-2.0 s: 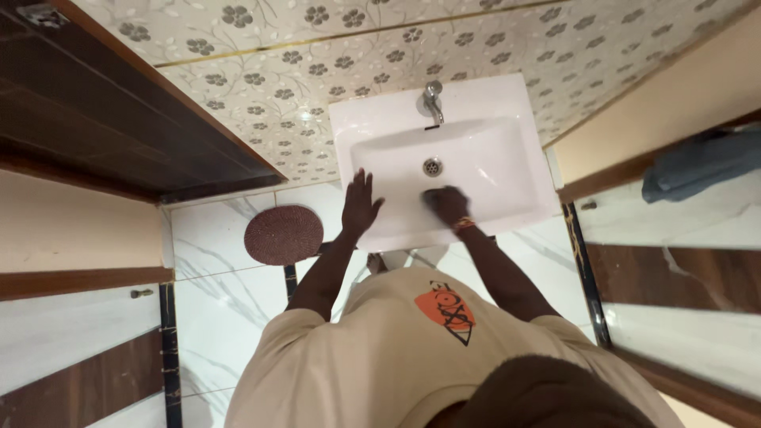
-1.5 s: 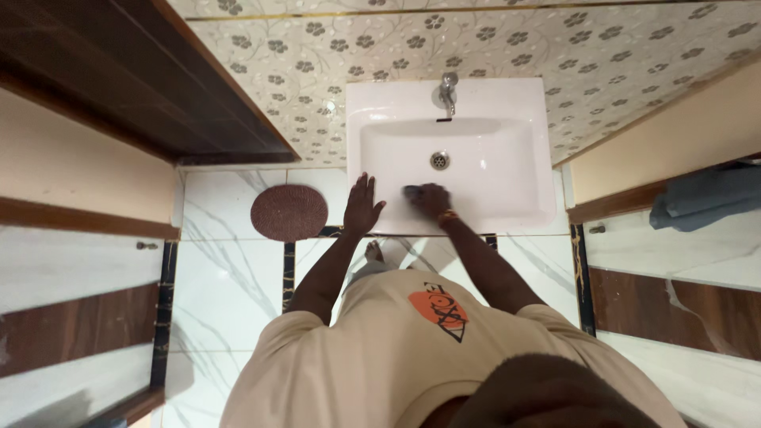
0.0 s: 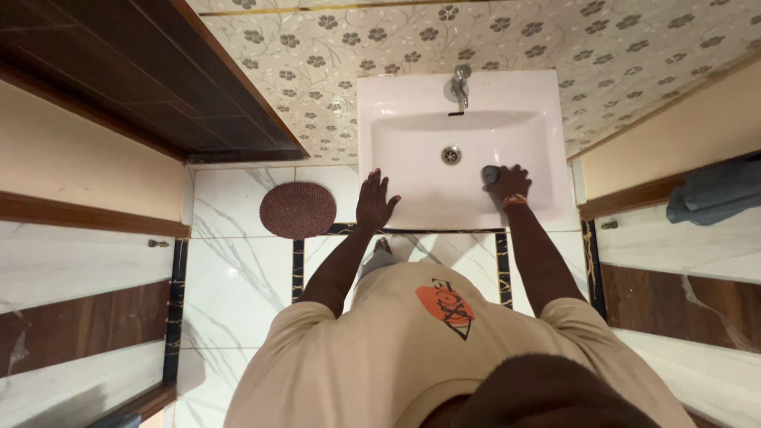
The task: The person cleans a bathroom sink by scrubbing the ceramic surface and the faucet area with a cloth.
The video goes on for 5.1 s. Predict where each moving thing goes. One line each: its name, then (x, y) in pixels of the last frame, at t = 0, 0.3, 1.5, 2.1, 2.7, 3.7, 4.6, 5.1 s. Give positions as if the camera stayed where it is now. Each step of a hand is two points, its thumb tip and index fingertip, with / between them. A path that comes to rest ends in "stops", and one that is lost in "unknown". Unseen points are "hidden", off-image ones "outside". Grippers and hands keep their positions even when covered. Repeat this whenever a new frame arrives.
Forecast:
grey scrub brush: (492, 176) (437, 179) (400, 212) (397, 214) (424, 212) (385, 241) (364, 245) (406, 236)
left hand: (400, 196)/(385, 176) (399, 195)/(385, 175) (391, 206)/(383, 183) (396, 209)/(398, 198) (421, 216)/(419, 199) (382, 249)/(384, 226) (358, 261)/(360, 244) (393, 254)/(401, 234)
right hand: (479, 188)/(501, 172) (430, 185)/(439, 180) (404, 223)/(397, 207) (394, 228)/(401, 204) (423, 226)/(426, 206) (386, 252)/(384, 232) (367, 262)/(364, 250) (409, 254)/(405, 240)

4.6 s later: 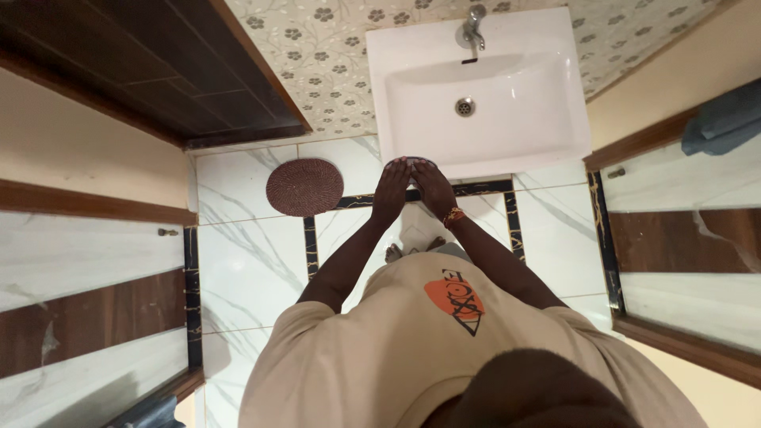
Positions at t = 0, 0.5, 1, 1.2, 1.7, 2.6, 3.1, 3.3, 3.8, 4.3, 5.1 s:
grey scrub brush: (411, 165) (449, 156) (513, 151) (535, 152) (556, 142) (578, 55) (571, 32) (568, 26) (576, 16) (566, 6) (590, 35)
left hand: (405, 182)/(408, 164) (437, 176)/(444, 154) (502, 174)/(509, 151) (523, 172)/(532, 149) (544, 164)/(559, 139) (577, 76)/(578, 55) (569, 53)/(568, 33) (569, 44)/(568, 25) (585, 31)/(584, 14) (569, 22)/(565, 2) (599, 78)/(589, 59)
right hand: (414, 182)/(412, 170) (453, 174)/(448, 160) (518, 168)/(513, 157) (539, 169)/(537, 154) (564, 159)/(560, 145) (585, 73)/(583, 62) (583, 45)/(578, 36) (579, 37)/(573, 29) (584, 33)/(581, 16) (578, 14)/outside (591, 52)/(591, 17)

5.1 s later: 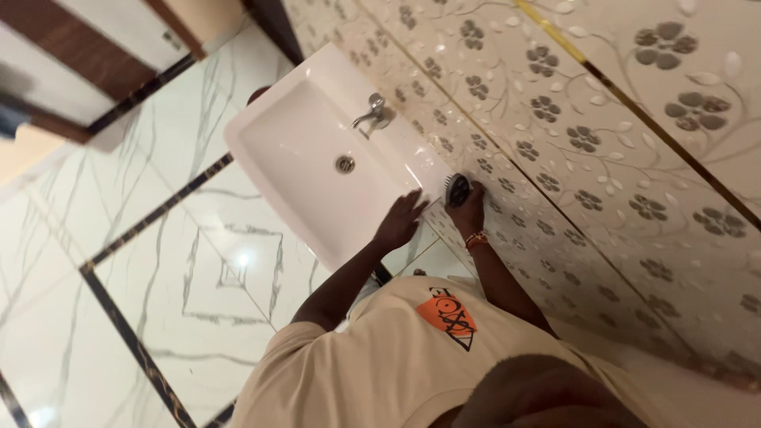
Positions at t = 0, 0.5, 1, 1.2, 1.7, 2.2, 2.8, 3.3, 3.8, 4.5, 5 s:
grey scrub brush: (458, 190) (447, 242) (402, 288) (408, 287) (344, 296) (316, 315) (291, 318) (276, 316) (278, 324) (262, 336) (253, 331)
left hand: (417, 221)/(425, 200) (357, 267)/(332, 247) (339, 299)/(329, 278) (336, 301)/(331, 281) (337, 319)/(339, 301) (325, 318)/(299, 307) (299, 320)/(281, 306) (263, 301)/(276, 296) (265, 308)/(283, 304) (250, 320)/(264, 315) (264, 321)/(251, 303)
right hand: (444, 202)/(472, 179) (428, 246)/(462, 232) (383, 286)/(415, 270) (389, 288)/(420, 274) (337, 299)/(351, 285) (323, 321)/(329, 315) (327, 335)/(330, 328) (347, 354)/(350, 349) (342, 362)/(346, 358) (313, 341)/(322, 309) (314, 328)/(331, 294)

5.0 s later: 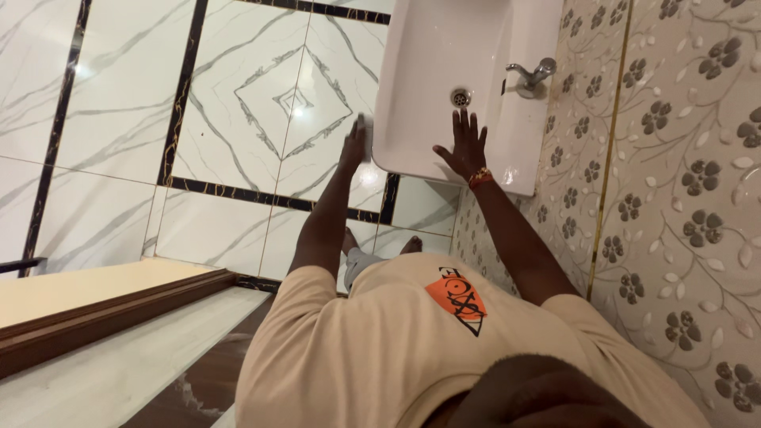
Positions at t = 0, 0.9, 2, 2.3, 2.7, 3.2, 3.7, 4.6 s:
grey scrub brush: (364, 136) (358, 138) (435, 35) outside outside outside outside outside
left hand: (378, 127)/(363, 102) (353, 118)/(367, 124) (435, 14)/(425, 3) outside outside outside outside outside
right hand: (432, 147)/(457, 111) (435, 141)/(458, 107) (489, 55)/(527, 8) (510, 18)/outside outside outside outside outside

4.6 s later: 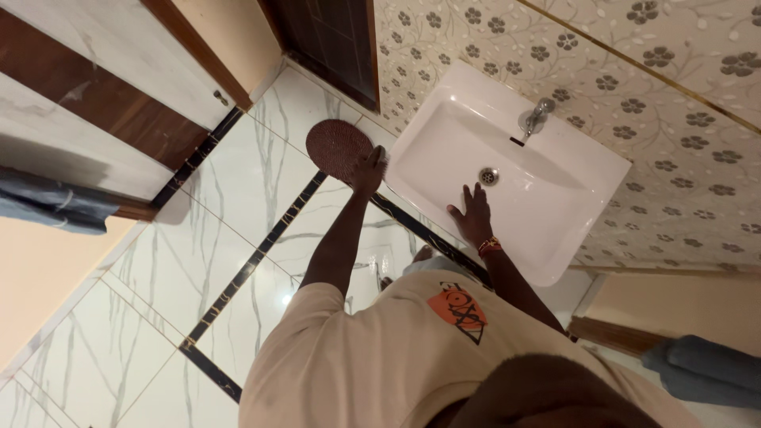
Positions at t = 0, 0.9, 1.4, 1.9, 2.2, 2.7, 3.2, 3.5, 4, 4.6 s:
grey scrub brush: (377, 158) (411, 106) (420, 89) (430, 59) (427, 68) (433, 77) (441, 63) (420, 84) (380, 131) (428, 181)
left hand: (387, 158)/(379, 144) (415, 122)/(418, 97) (435, 83)/(436, 68) (437, 66)/(438, 45) (430, 82)/(434, 56) (427, 79)/(441, 63) (394, 98)/(409, 77) (400, 93)/(406, 73) (404, 108)/(412, 87) (414, 156)/(425, 138)
right hand: (445, 206)/(467, 182) (430, 159)/(453, 143) (412, 151)/(436, 147) (409, 145)/(434, 148) (405, 136)/(431, 138) (411, 94)/(432, 75) (427, 73)/(446, 63) (412, 95)/(431, 80) (371, 143)/(386, 122) (427, 190)/(423, 175)

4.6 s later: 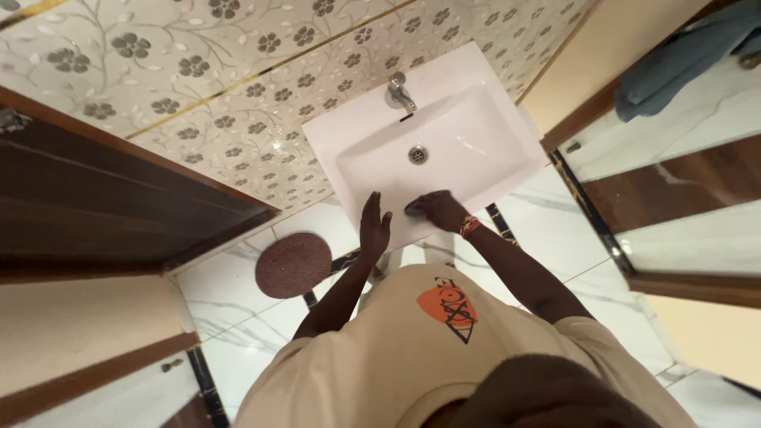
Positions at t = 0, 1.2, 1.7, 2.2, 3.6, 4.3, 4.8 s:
grey scrub brush: (417, 208) (513, 180) (464, 205) (504, 179) (448, 217) (399, 243) (414, 250)
left hand: (389, 211)/(377, 192) (442, 223)/(425, 210) (451, 221)/(427, 208) (452, 219)/(427, 207) (431, 230)/(406, 214) (393, 250)/(376, 230) (387, 247)/(371, 225)
right hand: (425, 214)/(408, 211) (515, 182)/(505, 174) (472, 203)/(457, 204) (500, 188)/(510, 173) (445, 230)/(459, 215) (394, 254)/(399, 232) (410, 267)/(422, 234)

